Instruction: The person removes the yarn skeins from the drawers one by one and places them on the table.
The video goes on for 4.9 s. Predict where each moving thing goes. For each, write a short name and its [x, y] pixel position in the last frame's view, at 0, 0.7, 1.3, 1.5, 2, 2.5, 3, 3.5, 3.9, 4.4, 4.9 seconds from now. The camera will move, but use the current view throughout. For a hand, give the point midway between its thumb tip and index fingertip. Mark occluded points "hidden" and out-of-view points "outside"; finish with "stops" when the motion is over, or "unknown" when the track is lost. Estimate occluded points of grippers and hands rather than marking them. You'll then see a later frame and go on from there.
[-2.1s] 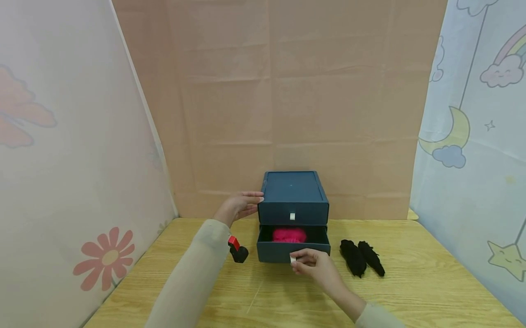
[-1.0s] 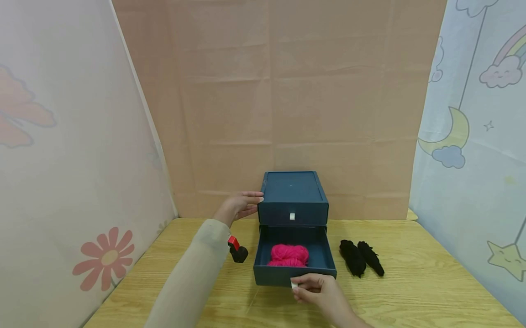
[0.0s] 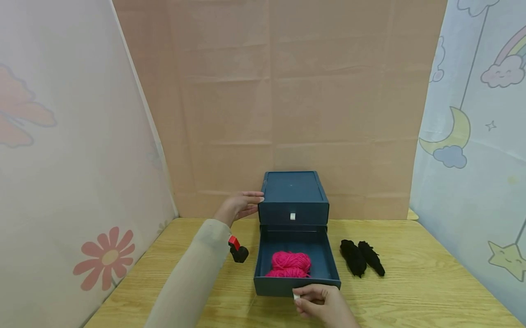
pink yarn skein: [291, 261] [291, 261] [291, 261] [291, 261] [291, 261] [291, 261] [291, 261] [293, 259] [295, 250] [307, 223] [346, 198]
right hand: [299, 301] [307, 293] [314, 235] [305, 228] [292, 246] [291, 255] [290, 263] [291, 259] [293, 247] [311, 219] [356, 192]

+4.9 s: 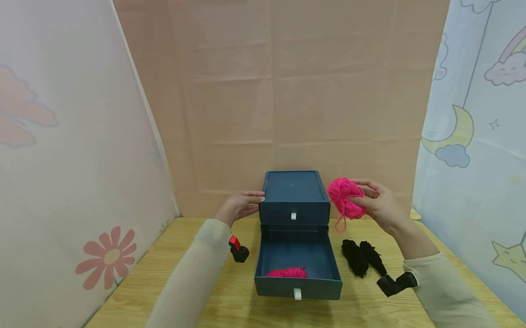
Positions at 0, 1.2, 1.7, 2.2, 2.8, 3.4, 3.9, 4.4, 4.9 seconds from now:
pink yarn skein: [347, 198] [399, 249] [401, 260] [396, 262] stops
right hand: [356, 192] [406, 247] [409, 258] [406, 259] [402, 252] [405, 249] [411, 231] [386, 203] [342, 208]

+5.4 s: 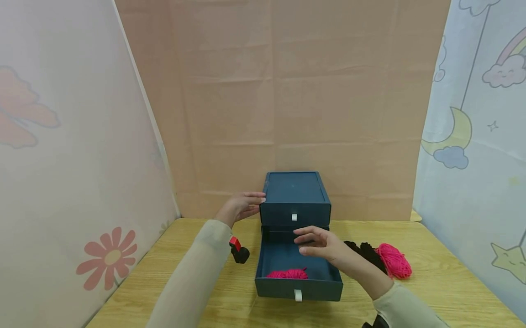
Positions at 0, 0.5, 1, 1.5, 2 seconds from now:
right hand: [303, 243] [293, 265] [292, 278] [292, 279] [292, 266]

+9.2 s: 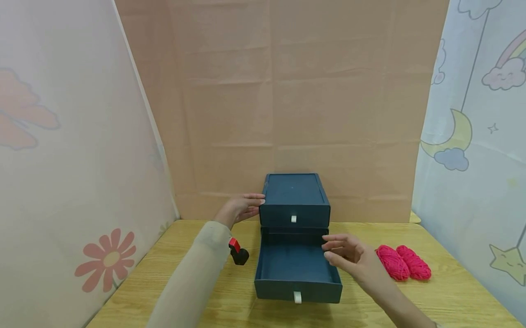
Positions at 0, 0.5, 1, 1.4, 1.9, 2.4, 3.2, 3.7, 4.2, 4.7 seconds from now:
dark blue drawer with white tab: [298, 280] [298, 280] [298, 280] [298, 280] [298, 281] [297, 278] [296, 255] [295, 243] [295, 239] [294, 238]
right hand: [331, 248] [308, 295] [305, 308] [302, 307] [301, 305] [301, 301] [299, 273] [298, 256] [299, 248] [299, 246]

